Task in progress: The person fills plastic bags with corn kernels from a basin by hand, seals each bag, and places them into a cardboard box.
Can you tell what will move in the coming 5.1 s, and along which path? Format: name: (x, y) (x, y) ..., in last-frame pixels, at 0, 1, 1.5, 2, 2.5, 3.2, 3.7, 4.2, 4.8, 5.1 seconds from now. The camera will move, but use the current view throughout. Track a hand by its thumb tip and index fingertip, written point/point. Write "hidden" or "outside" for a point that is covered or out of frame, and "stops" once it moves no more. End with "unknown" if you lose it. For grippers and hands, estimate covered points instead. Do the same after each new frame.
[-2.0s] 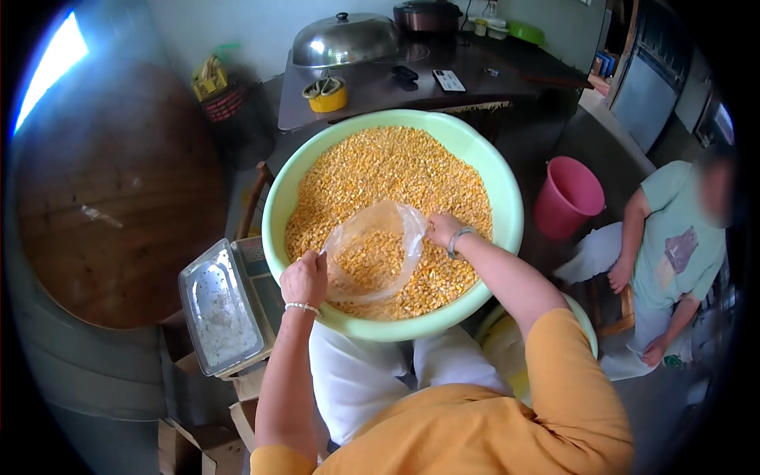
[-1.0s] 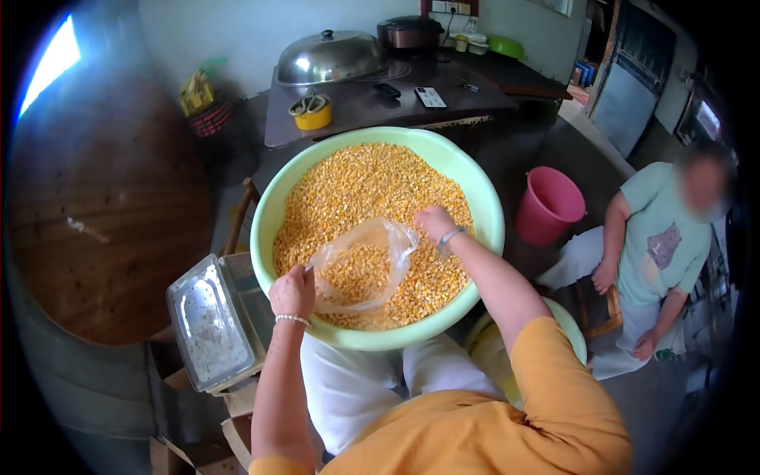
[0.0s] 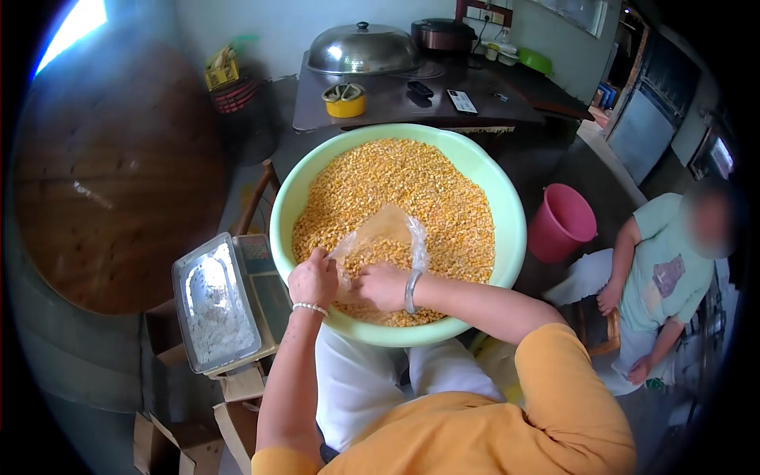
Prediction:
right hand: (368, 296)/(361, 294) (424, 243)/(430, 244) (427, 201)/(431, 215) (365, 242)/(367, 249) (376, 236)/(369, 236) (423, 248)/(427, 249) (422, 235)/(431, 241) (352, 253)/(359, 258) (411, 261)/(406, 240) (417, 231)/(404, 217)

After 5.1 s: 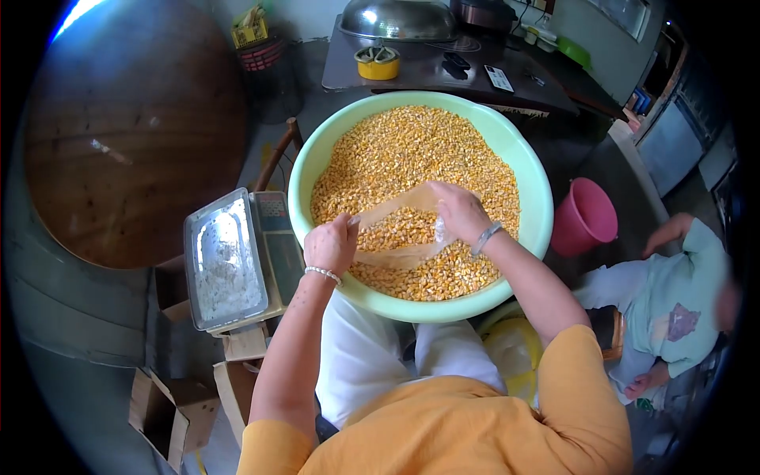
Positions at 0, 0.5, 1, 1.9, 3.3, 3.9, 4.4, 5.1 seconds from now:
right hand: (443, 203)/(432, 186) (470, 187)/(468, 182) (444, 217)/(450, 220) (377, 213)/(386, 220) (440, 220)/(445, 218) (447, 213)/(454, 219) (391, 206)/(393, 212) (434, 225)/(416, 217)

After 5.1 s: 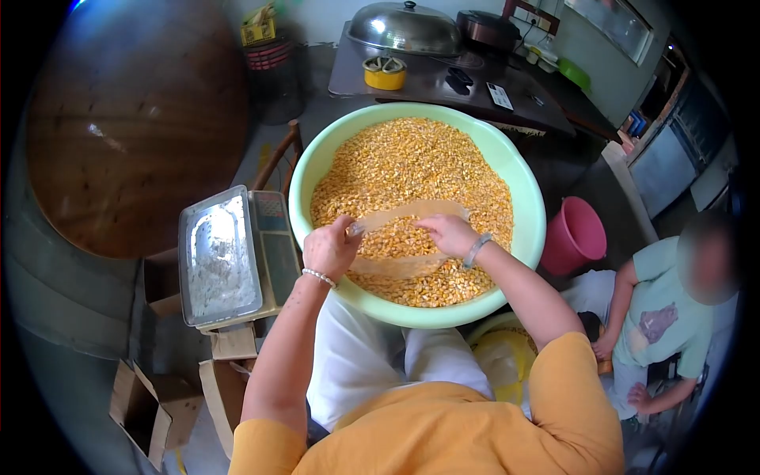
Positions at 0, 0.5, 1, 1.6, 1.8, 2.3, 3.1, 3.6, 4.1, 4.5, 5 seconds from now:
right hand: (432, 233)/(415, 225) (417, 210)/(405, 204) (443, 226)/(445, 223) (446, 225)/(451, 229) (446, 222)/(451, 229) (401, 201)/(405, 214) (465, 215)/(460, 216) (446, 236)/(449, 238) (447, 223)/(451, 230) (434, 177)/(435, 197) (411, 206)/(408, 200)

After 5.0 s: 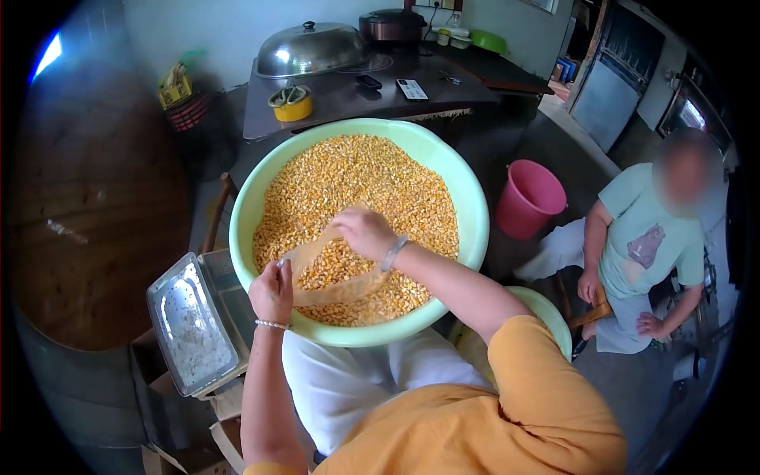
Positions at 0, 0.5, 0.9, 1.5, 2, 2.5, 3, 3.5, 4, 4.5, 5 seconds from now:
clear plastic bag of corn kernels: (336, 265) (335, 263) (338, 253) (350, 271) (361, 262) (364, 286) (356, 280) (352, 275) (352, 279) (351, 288) (355, 303)
left hand: (287, 262)/(283, 272) (290, 264)/(285, 276) (273, 244)/(273, 253) (281, 218)/(282, 223) (301, 203)/(308, 204) (327, 332)/(312, 298) (344, 339)/(324, 304) (355, 324)/(329, 294) (365, 327)/(359, 308) (298, 302)/(299, 278) (321, 317)/(320, 289)
right hand: (337, 231)/(334, 226) (371, 256)/(372, 252) (376, 186)/(370, 188) (399, 205)/(382, 168) (421, 209)/(408, 171) (427, 216)/(414, 222) (382, 257)/(385, 253) (386, 254)/(396, 252) (375, 210)/(381, 225) (300, 293)/(315, 305) (323, 259)/(319, 269)

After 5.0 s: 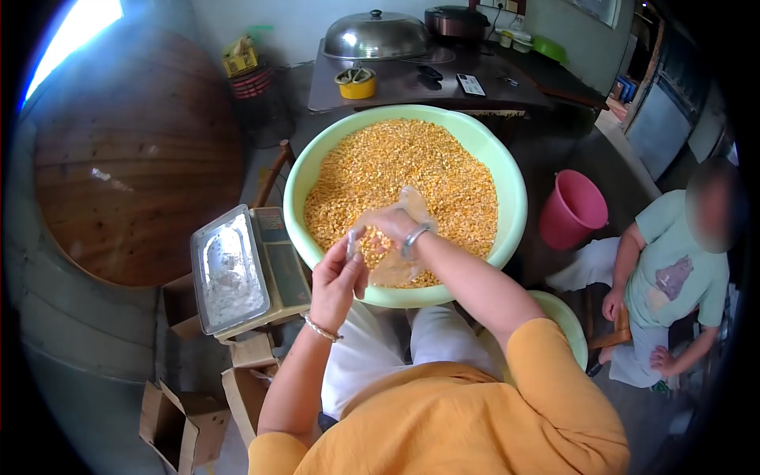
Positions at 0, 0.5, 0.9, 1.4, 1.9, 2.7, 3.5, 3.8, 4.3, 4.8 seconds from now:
clear plastic bag of corn kernels: (392, 247) (390, 236) (374, 213) (222, 209) (213, 263) (216, 262) (216, 270) (226, 265) (219, 255) (217, 262)
left hand: (359, 254)/(362, 230) (325, 213)/(336, 215) (306, 170)/(316, 171) (129, 201)/(136, 189) (166, 283)/(169, 280) (201, 281)/(195, 272) (226, 286)/(228, 284) (205, 276)/(199, 271) (225, 272)/(226, 267) (260, 274)/(261, 266)
right hand: (369, 216)/(364, 226) (453, 220)/(442, 218) (438, 148)/(436, 149) (258, 125)/(260, 127) (229, 218)/(229, 218) (222, 258)/(214, 256) (221, 264)/(229, 262) (232, 243)/(240, 236) (229, 237)/(221, 227) (379, 226)/(370, 224)

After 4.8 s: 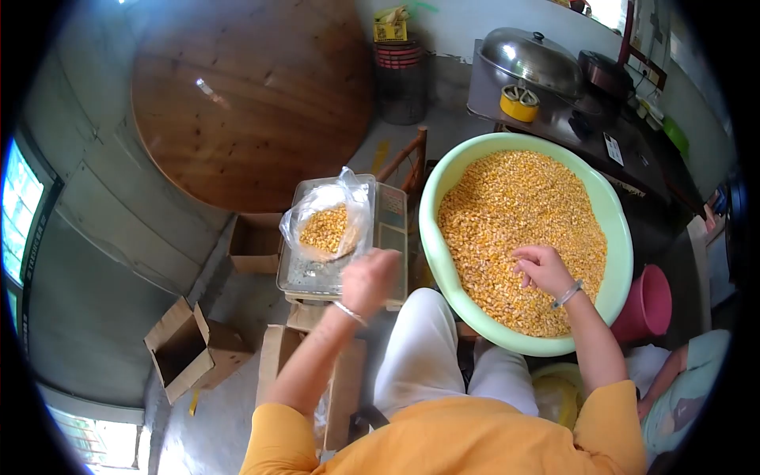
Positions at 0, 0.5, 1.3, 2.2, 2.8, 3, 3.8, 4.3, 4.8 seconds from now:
clear plastic bag of corn kernels: (324, 222) (324, 222) (324, 222) (324, 222) (324, 222) (324, 222) (337, 223) (338, 211) (478, 201)
left hand: (388, 263)/(395, 256) (492, 270)/(491, 263) (333, 224)/(323, 222) (421, 200)/(422, 216) (479, 269)/(482, 266) (408, 270)/(402, 250) (349, 184)/(341, 198) (326, 150)/(322, 158) (488, 118)/(497, 119)
right hand: (521, 264)/(512, 257) (521, 287)/(518, 285) (521, 283)/(518, 282) (525, 280)/(520, 281) (525, 283)/(519, 282) (524, 284)/(519, 284) (526, 283)/(521, 283) (525, 282)/(520, 281) (567, 255)/(567, 248)

